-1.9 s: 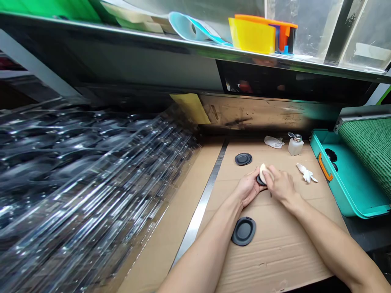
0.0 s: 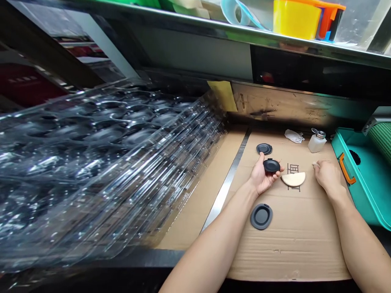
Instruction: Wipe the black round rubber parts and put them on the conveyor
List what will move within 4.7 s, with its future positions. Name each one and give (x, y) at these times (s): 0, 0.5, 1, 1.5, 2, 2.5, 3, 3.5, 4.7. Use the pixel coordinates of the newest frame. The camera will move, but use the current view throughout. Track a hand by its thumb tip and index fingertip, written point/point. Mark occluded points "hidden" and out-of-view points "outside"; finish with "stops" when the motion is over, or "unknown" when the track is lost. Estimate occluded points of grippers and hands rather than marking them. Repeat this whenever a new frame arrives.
black round rubber part: (271, 166) (281, 179) (284, 181) (284, 186) (282, 173) (290, 174) (289, 174) (279, 173) (262, 149)
small white cloth: (316, 165) (284, 170) (296, 167) (307, 165) (317, 163) (312, 164) stops
left hand: (262, 152)/(278, 161) (283, 159)/(288, 180) (289, 161)/(291, 186) (291, 163)/(292, 187) (288, 162)/(288, 161) (301, 182)/(285, 148) (301, 182)/(283, 148) (290, 168)/(287, 171) (268, 155)/(261, 145)
right hand: (315, 164)/(316, 167) (285, 172)/(284, 176) (289, 176)/(290, 181) (289, 176)/(290, 182) (311, 161)/(310, 166) (310, 162)/(309, 165) (310, 162)/(308, 164) (309, 162)/(308, 164) (308, 164)/(305, 166)

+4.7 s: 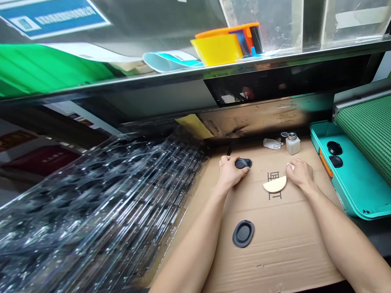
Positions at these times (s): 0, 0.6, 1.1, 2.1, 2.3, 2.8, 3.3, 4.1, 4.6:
black round rubber part: hidden outside outside (369, 115) (268, 158) (247, 174) (255, 175) (256, 177) (260, 177)
cream half-round sponge: (275, 185) (275, 185) (275, 185) (275, 185) (275, 185) (271, 176) (255, 168) (262, 182) (261, 172)
small white cloth: (291, 167) (299, 166) (298, 165) (299, 167) (299, 168) (284, 178) stops
left hand: (248, 168)/(240, 159) (279, 139)/(273, 129) (284, 122)/(282, 120) (374, 110)/(358, 110) (272, 155)/(270, 152) (242, 167)/(250, 164) (251, 167)/(262, 163) (252, 167)/(261, 166) (257, 167)/(265, 166)
right hand: (289, 166)/(289, 168) (289, 166)/(289, 169) (290, 165)/(289, 167) (292, 166)/(290, 168) (290, 167)/(289, 168) (274, 184)/(270, 177) (255, 180)/(257, 170) (263, 188)/(262, 175) (265, 179)/(267, 166)

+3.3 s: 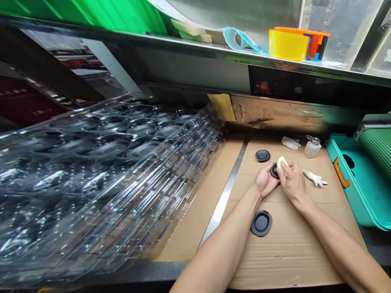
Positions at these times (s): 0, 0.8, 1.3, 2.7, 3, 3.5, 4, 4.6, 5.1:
black round rubber part: (275, 171) (276, 173) (280, 174) (280, 173) (269, 168) (283, 177) (286, 185) (288, 186) (289, 190)
cream half-round sponge: (282, 164) (286, 179) (288, 168) (291, 168) (298, 184) stops
small white cloth: (315, 178) (315, 178) (315, 178) (315, 178) (308, 175) (298, 169) (291, 179) (293, 176) (294, 177)
left hand: (273, 162)/(284, 160) (274, 162)/(283, 163) (279, 164)/(287, 164) (275, 162)/(283, 164) (262, 155)/(273, 158) (278, 165)/(292, 176) (287, 168)/(293, 188) (293, 171)/(295, 190) (294, 173)/(296, 191)
right hand: (277, 175)/(277, 166) (282, 184)/(281, 172) (284, 177)/(287, 164) (288, 173)/(287, 165) (304, 169)/(304, 166) (297, 169)/(294, 169) (292, 181)/(294, 188) stops

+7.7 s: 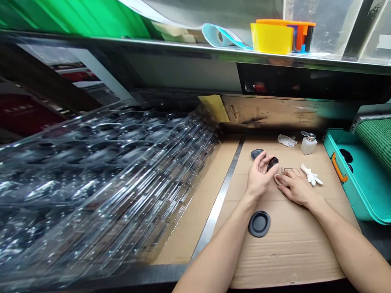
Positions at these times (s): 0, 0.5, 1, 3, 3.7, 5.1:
black round rubber part: (272, 164) (277, 170) (263, 173) hidden (250, 231) (250, 231)
black round rubber part: hidden hidden hidden (358, 166) (259, 170) (269, 170)
cream half-round sponge: (278, 178) (280, 179) (282, 179) hidden (283, 177) (277, 170)
left hand: (277, 165)/(267, 152) (285, 174)/(268, 150) (257, 161)/(259, 163) (360, 175)/(363, 160) (263, 167)/(264, 163) (268, 164)/(274, 162)
right hand: (280, 186)/(276, 179) (280, 184)/(282, 181) (280, 184)/(278, 175) (280, 180)/(281, 171) (281, 182)/(279, 173) (277, 182)/(271, 175)

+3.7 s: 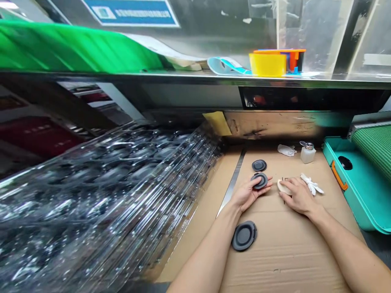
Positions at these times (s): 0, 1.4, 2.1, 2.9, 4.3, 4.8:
black round rubber part: (259, 181) (269, 180) (269, 183) (275, 181) (264, 179) (271, 186)
cream half-round sponge: (283, 187) (277, 180) (277, 187) (272, 192) (285, 191) (285, 191)
small white cloth: (312, 185) (312, 185) (312, 185) (312, 185) (307, 176) (280, 185)
left hand: (263, 178)/(264, 173) (268, 174)/(274, 173) (268, 175)/(275, 174) (269, 176)/(276, 174) (260, 173)/(271, 172) (267, 175)/(277, 182)
right hand: (282, 192)/(279, 183) (277, 193)/(271, 185) (274, 195)/(273, 178) (274, 187)/(270, 179) (307, 176)/(308, 178) (279, 184)/(277, 183)

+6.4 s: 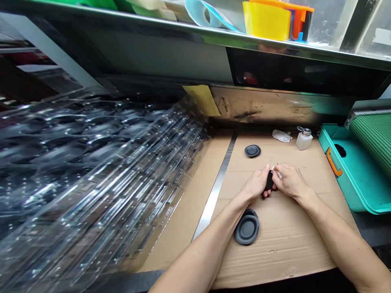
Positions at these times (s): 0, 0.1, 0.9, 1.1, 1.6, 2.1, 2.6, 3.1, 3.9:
black round rubber part: (269, 181) (271, 182) (271, 180) (268, 179) (259, 169) (263, 165) (261, 164) (258, 163) (250, 162)
small white cloth: (274, 170) (276, 171) (275, 169) (277, 172) (291, 164) (293, 165) (308, 170) (308, 152) (310, 122)
left hand: (272, 164)/(276, 186) (272, 165)/(276, 187) (271, 166)/(276, 186) (265, 163)/(274, 177) (253, 163)/(267, 164) (254, 156)/(267, 155) (252, 157)/(263, 151) (252, 157)/(260, 149) (242, 154)/(250, 153)
right hand: (276, 173)/(275, 177) (277, 174)/(276, 179) (275, 172)/(274, 176) (278, 172)/(277, 177) (289, 163)/(289, 163) (290, 164)/(289, 163) (279, 181)/(276, 175) (294, 169)/(295, 162) (313, 123)/(312, 123)

